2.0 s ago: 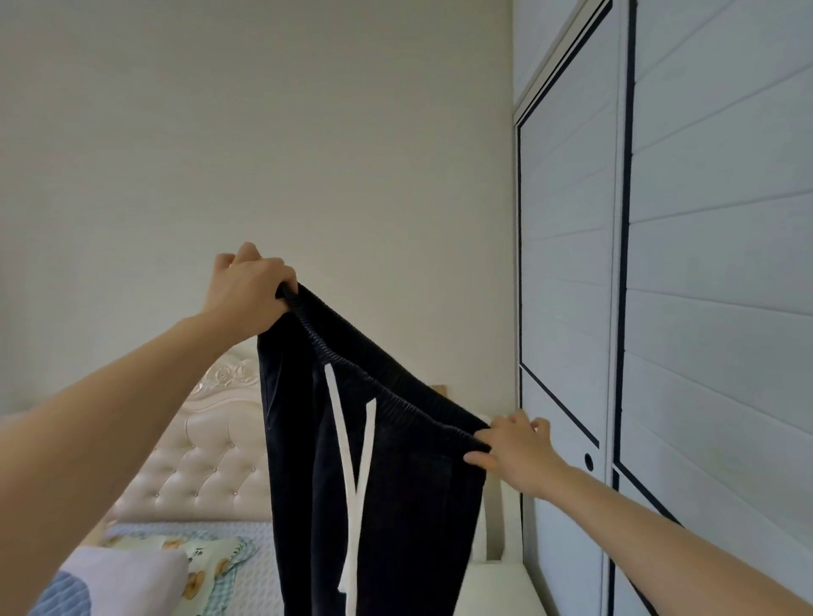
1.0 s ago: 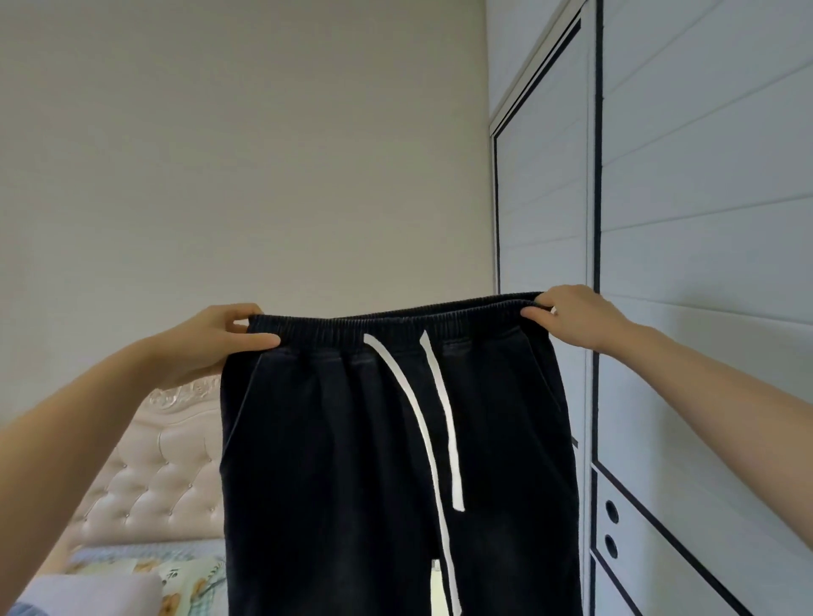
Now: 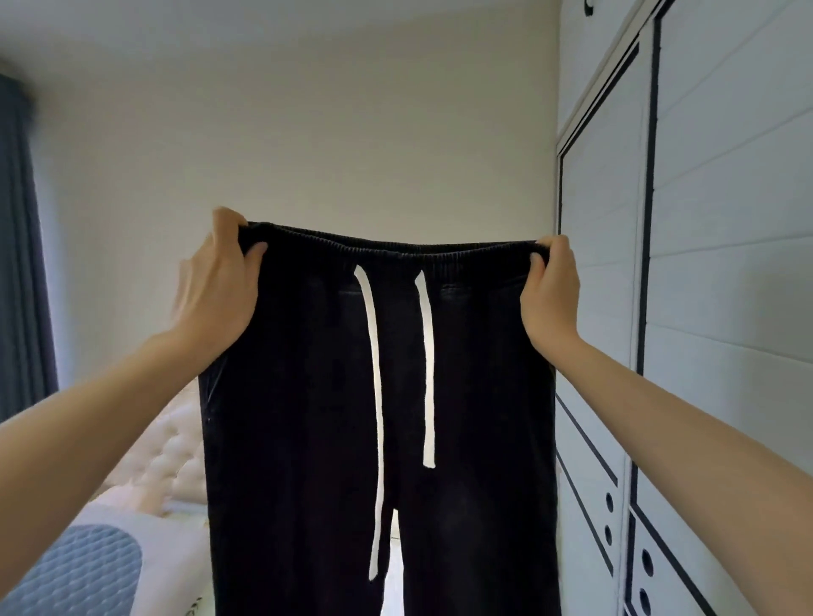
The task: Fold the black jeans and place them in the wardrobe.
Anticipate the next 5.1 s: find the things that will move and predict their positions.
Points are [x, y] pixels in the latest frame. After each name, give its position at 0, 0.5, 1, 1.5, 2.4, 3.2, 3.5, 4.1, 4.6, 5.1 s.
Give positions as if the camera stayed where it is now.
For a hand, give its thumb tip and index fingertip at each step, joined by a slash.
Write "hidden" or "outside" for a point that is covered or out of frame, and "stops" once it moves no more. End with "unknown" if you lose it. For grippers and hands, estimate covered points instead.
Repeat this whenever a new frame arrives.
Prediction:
black jeans with white drawstring: [384, 451] [325, 438] [227, 536] outside [269, 615] outside outside outside outside outside
left hand: [257, 241]/[240, 239] [207, 197]/[191, 178] [159, 389]/[152, 381] [171, 553]/[162, 552] [225, 541]/[221, 542] [246, 581]/[238, 579] [290, 576]/[289, 574] [321, 598]/[319, 589] [298, 615]/outside [308, 606]/[300, 613]
right hand: [539, 253]/[533, 251] [493, 229]/[487, 224] [337, 384]/[345, 375] [302, 520]/[306, 523] [331, 500]/[337, 499] [342, 543]/[348, 547] [352, 543]/[354, 560] [348, 557]/[348, 558] [293, 582]/[291, 580] [293, 591]/[268, 593]

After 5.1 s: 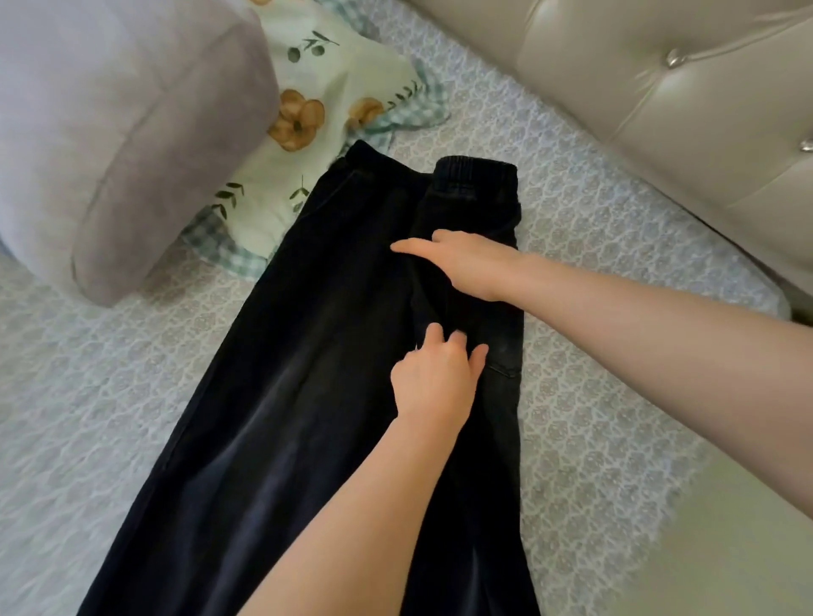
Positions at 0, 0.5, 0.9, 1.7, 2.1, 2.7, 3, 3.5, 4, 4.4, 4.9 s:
black jeans with white drawstring: [349, 413] [355, 387] [328, 398] [326, 377] [332, 372] [319, 395] [296, 442] [281, 493] [254, 571] [230, 592] outside
left hand: [481, 339]/[458, 327] [389, 386]/[369, 393] [294, 358]/[278, 334] [260, 372]/[252, 354] [244, 372]/[230, 402] [252, 382]/[246, 392] [256, 431]/[246, 439] [238, 577]/[230, 545] outside outside outside
right hand: [451, 265]/[394, 243] [395, 250]/[395, 246] [345, 234]/[347, 235] [352, 220]/[298, 173] [351, 191]/[330, 171] [318, 278]/[279, 231] [248, 375]/[216, 361] [262, 391]/[242, 393] [198, 485]/[188, 466] [135, 514]/[142, 488] outside

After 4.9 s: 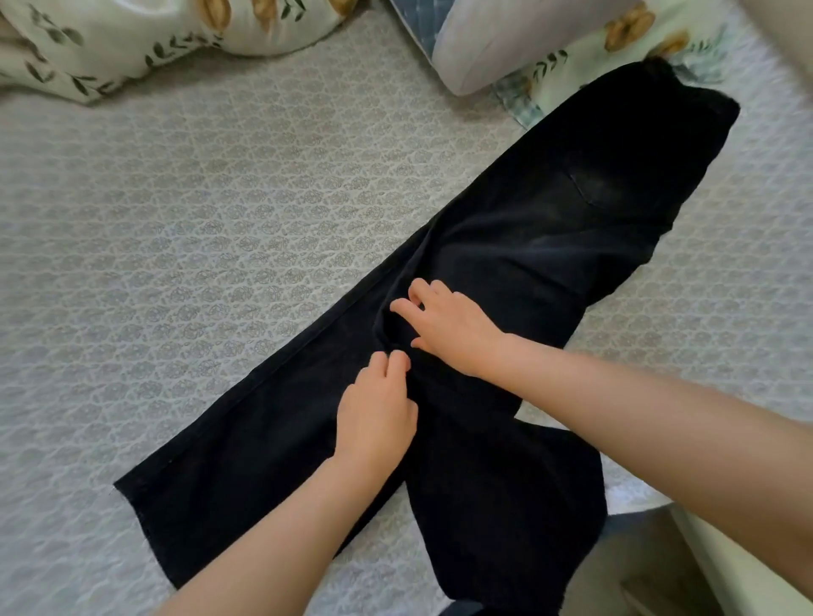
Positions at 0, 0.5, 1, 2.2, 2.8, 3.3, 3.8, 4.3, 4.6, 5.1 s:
black jeans with white drawstring: [457, 337] [463, 337] [468, 317] [414, 322] [424, 344] [440, 342] [396, 376] [383, 433] [418, 395] [430, 387]
left hand: [397, 392]/[405, 364] [430, 426]/[411, 451] [298, 406]/[275, 445] [123, 480]/[132, 471] [110, 466]/[110, 484] [165, 460]/[128, 480] [152, 469]/[146, 480] [141, 557]/[145, 557] [165, 534]/[137, 547] [284, 504]/[321, 458]
right hand: [412, 340]/[395, 299] [402, 337]/[378, 299] [361, 355]/[353, 332] [248, 434]/[275, 403] outside [344, 547]/[359, 545] [250, 553]/[266, 541] outside outside [407, 528]/[399, 522]

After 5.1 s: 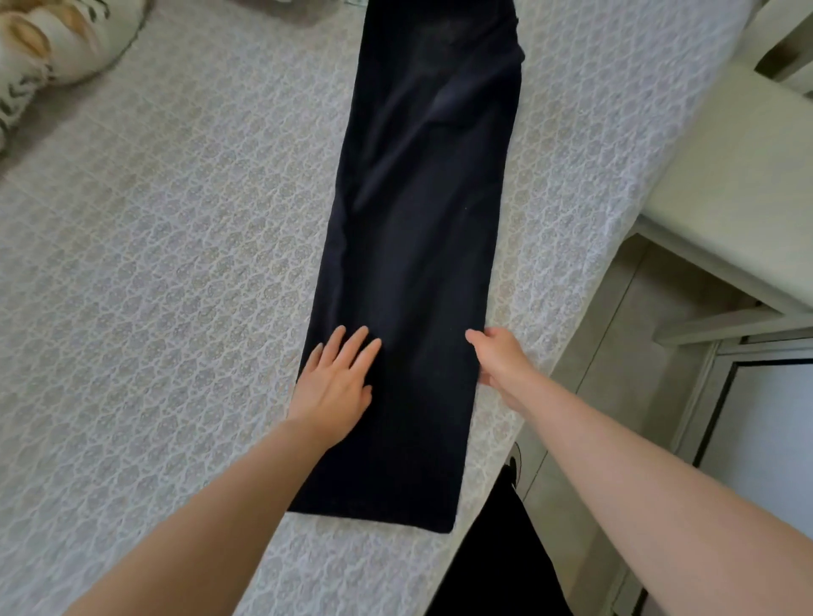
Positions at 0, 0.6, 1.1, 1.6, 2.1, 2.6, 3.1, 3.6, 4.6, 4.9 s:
black jeans with white drawstring: [417, 222] [419, 228] [427, 182] [435, 138] [442, 97] [446, 97] [445, 102] [438, 145] [421, 249] [421, 252]
left hand: [369, 379]/[373, 331] [397, 373]/[388, 313] [426, 241]/[418, 196] [445, 180]/[429, 155] [475, 118]/[449, 92] [477, 121]/[450, 93] [474, 124]/[451, 91] [431, 230]/[419, 188] [317, 391]/[307, 406] [311, 435]/[304, 419]
right hand: [468, 334]/[459, 338] [482, 336]/[493, 349] [489, 189]/[483, 193] [510, 136]/[502, 137] [502, 91]/[503, 92] [545, 93]/[540, 111] [539, 84]/[551, 96] [491, 204]/[507, 229] [462, 407]/[452, 406] [451, 458]/[451, 462]

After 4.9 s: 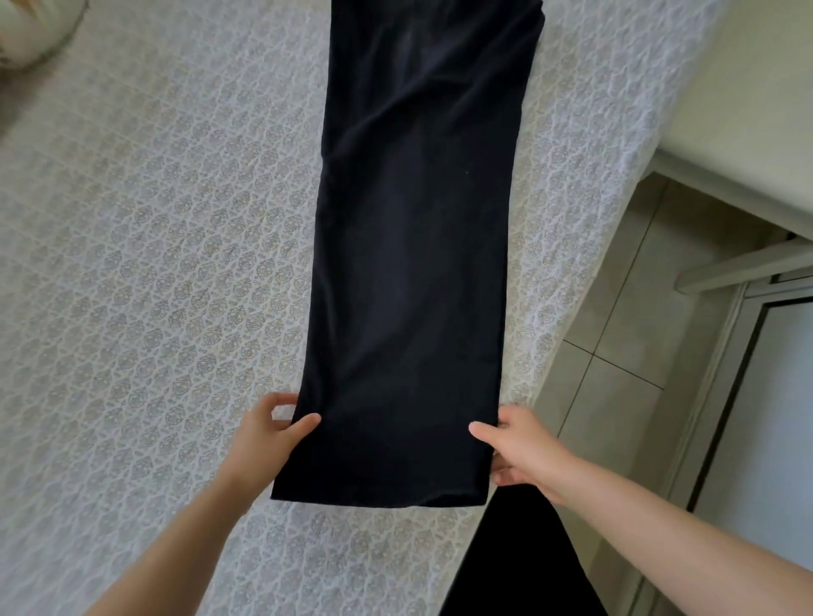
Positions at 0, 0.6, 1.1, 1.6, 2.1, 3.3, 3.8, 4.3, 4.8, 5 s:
black jeans with white drawstring: [417, 210] [422, 99] [425, 105] [424, 113] [435, 143] [473, 108] [451, 121] stops
left hand: [318, 414]/[310, 399] [321, 231]/[326, 245] [325, 280]/[323, 292] [325, 286]/[313, 303] [343, 320]/[320, 321] [354, 221]/[354, 229] [381, 241]/[378, 243] [375, 261]/[366, 268] [444, 202]/[451, 160] [503, 180]/[494, 152]
right hand: [468, 427]/[468, 430] [530, 253]/[518, 254] [485, 286]/[480, 281] [499, 316]/[510, 327] [524, 353]/[531, 342] [592, 201]/[586, 188] [540, 236]/[541, 248] [530, 261]/[529, 260] [540, 241]/[564, 266] [568, 177]/[567, 200]

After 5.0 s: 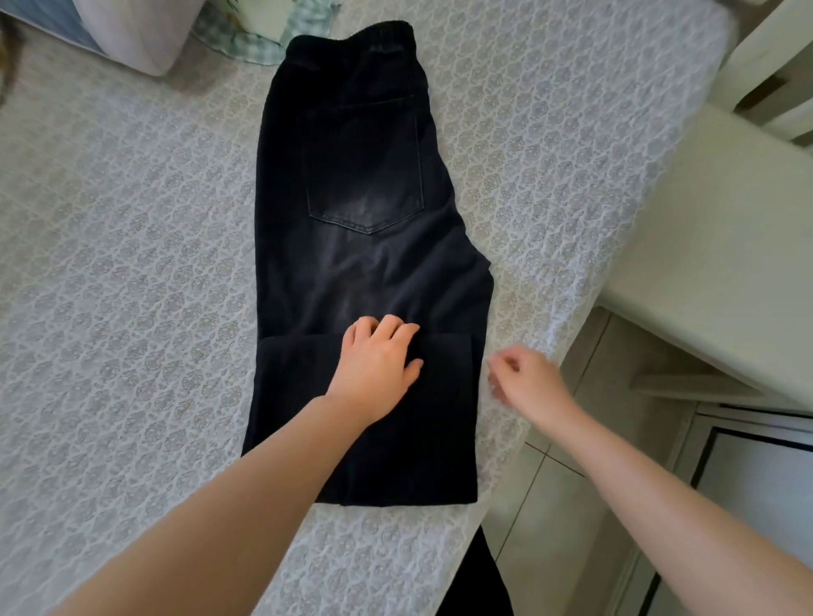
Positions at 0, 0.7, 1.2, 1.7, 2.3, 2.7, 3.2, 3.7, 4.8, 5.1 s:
black jeans with white drawstring: [366, 279] [366, 270] [362, 266] [365, 269] [350, 260] [352, 267] [354, 268] [357, 278] [362, 176] [365, 219]
left hand: [421, 354]/[417, 315] [456, 373]/[457, 355] [455, 370]/[453, 350] [453, 369]/[451, 351] [441, 322]/[437, 311] [437, 319]/[420, 307] [270, 363]/[318, 332] [259, 366]/[319, 351] [270, 247]/[286, 253] [262, 292]/[258, 330]
right hand: [490, 354]/[490, 375] [456, 259]/[456, 272] [449, 271]/[460, 276] [490, 267]/[487, 278] [404, 249]/[405, 265] [459, 267]/[427, 258] [494, 317]/[429, 332] [455, 343]/[407, 333] [441, 235]/[461, 271] [463, 268]/[481, 300]

